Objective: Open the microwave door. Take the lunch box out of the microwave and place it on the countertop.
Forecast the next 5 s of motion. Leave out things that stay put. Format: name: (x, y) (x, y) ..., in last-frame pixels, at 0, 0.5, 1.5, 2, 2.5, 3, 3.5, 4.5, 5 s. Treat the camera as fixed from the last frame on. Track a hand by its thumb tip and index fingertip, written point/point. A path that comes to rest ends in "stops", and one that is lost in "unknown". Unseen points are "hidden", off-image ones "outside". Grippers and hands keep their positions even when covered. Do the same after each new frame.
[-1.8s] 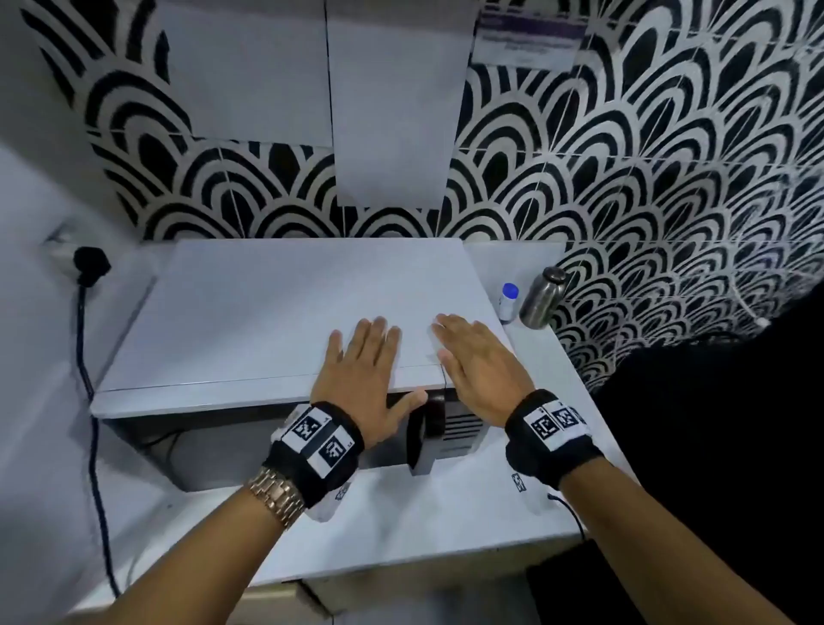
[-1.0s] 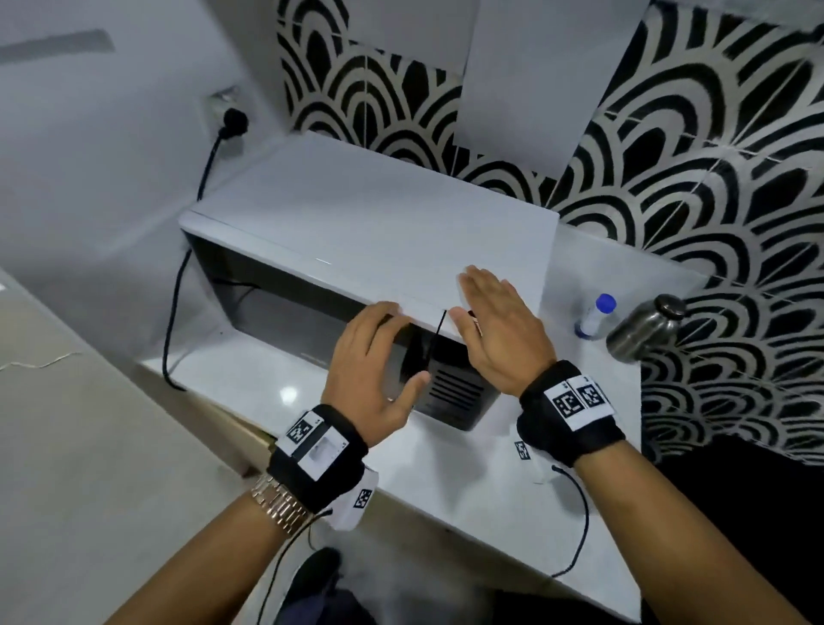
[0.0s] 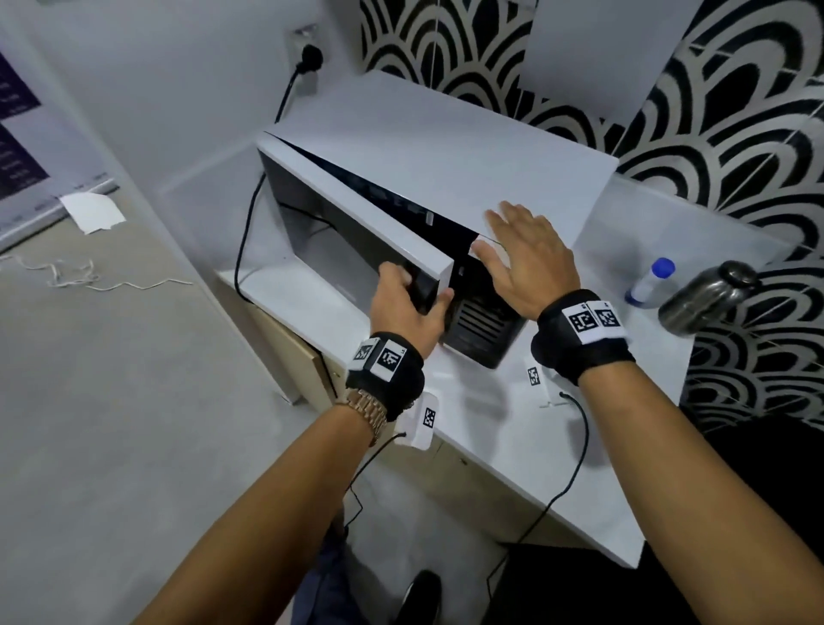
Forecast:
microwave door: (345, 251) (310, 252) (196, 276) stops
beige lunch box with brown lid: hidden (400, 238) (400, 238) (400, 238) (396, 248) (392, 248) (382, 249) (366, 312) (410, 385)
left hand: (452, 287)/(417, 282) (382, 339)/(333, 281) (306, 304)/(284, 260) (361, 233)/(349, 212) (379, 217)/(369, 229) (373, 228)/(364, 225) (352, 227)/(346, 223) (322, 314)/(317, 289) (365, 388)/(356, 359)
right hand: (482, 243)/(495, 213) (480, 273)/(490, 232) (375, 314)/(391, 285) (414, 253)/(430, 256) (417, 253)/(416, 267) (415, 257)/(407, 264) (425, 246)/(413, 253) (397, 320)/(422, 307) (451, 403)/(469, 379)

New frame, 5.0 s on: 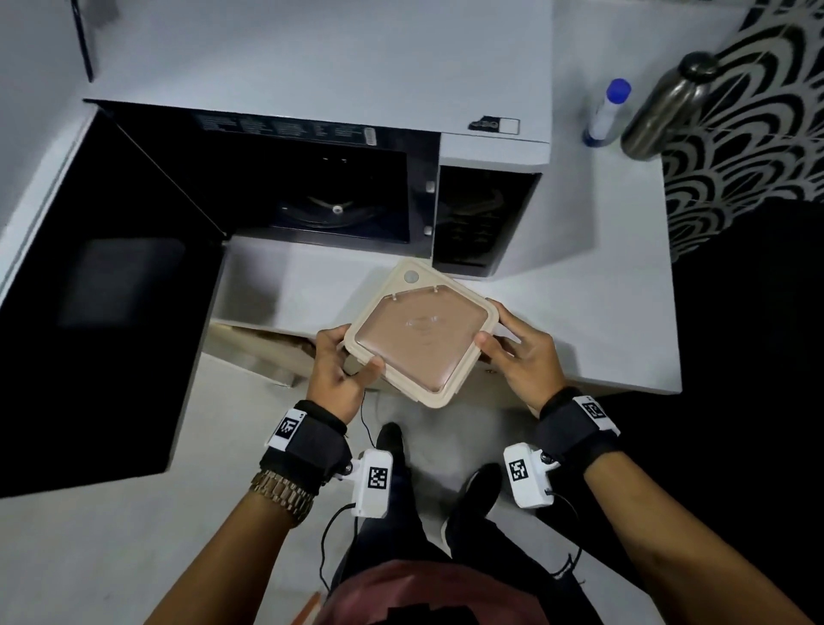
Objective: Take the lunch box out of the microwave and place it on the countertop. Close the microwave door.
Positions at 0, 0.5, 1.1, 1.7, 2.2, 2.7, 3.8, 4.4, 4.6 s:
microwave door: (103, 303) (103, 303) (103, 303) (103, 303) (103, 303) (103, 303) (103, 303) (143, 292) (154, 276)
beige lunch box with brown lid: (421, 332) (527, 343) (572, 300) (586, 233) (586, 225) stops
left hand: (383, 361)/(356, 333) (501, 367)/(472, 337) (545, 329)/(524, 307) (565, 256)/(546, 240) (574, 243)/(550, 230) (582, 248)/(552, 206) (159, 398)/(135, 373) (66, 459)/(53, 432) (120, 460)/(117, 433)
right hand: (477, 334)/(482, 300) (600, 356)/(604, 327) (641, 292)/(638, 273) (647, 220)/(642, 208) (648, 206)/(641, 196) (670, 195)/(680, 181) (169, 357)/(137, 332) (47, 370)/outside (138, 345)/(26, 355)

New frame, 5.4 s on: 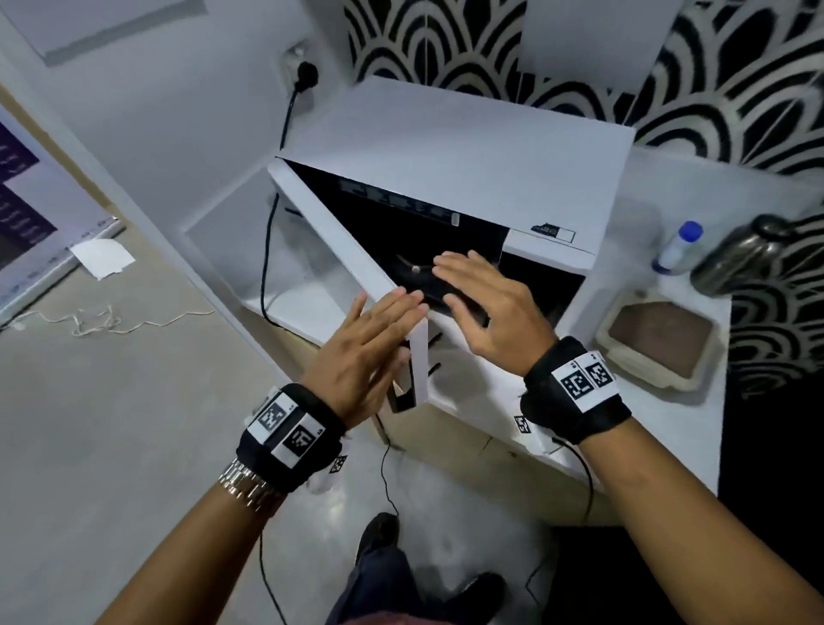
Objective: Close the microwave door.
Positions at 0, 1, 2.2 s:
microwave door: (350, 271) (373, 262) (374, 272)
left hand: (404, 346)/(422, 307) (471, 283)/(493, 233) (462, 259)/(487, 181)
right hand: (451, 295)/(440, 267) (448, 304)/(458, 316) (455, 278)/(463, 301)

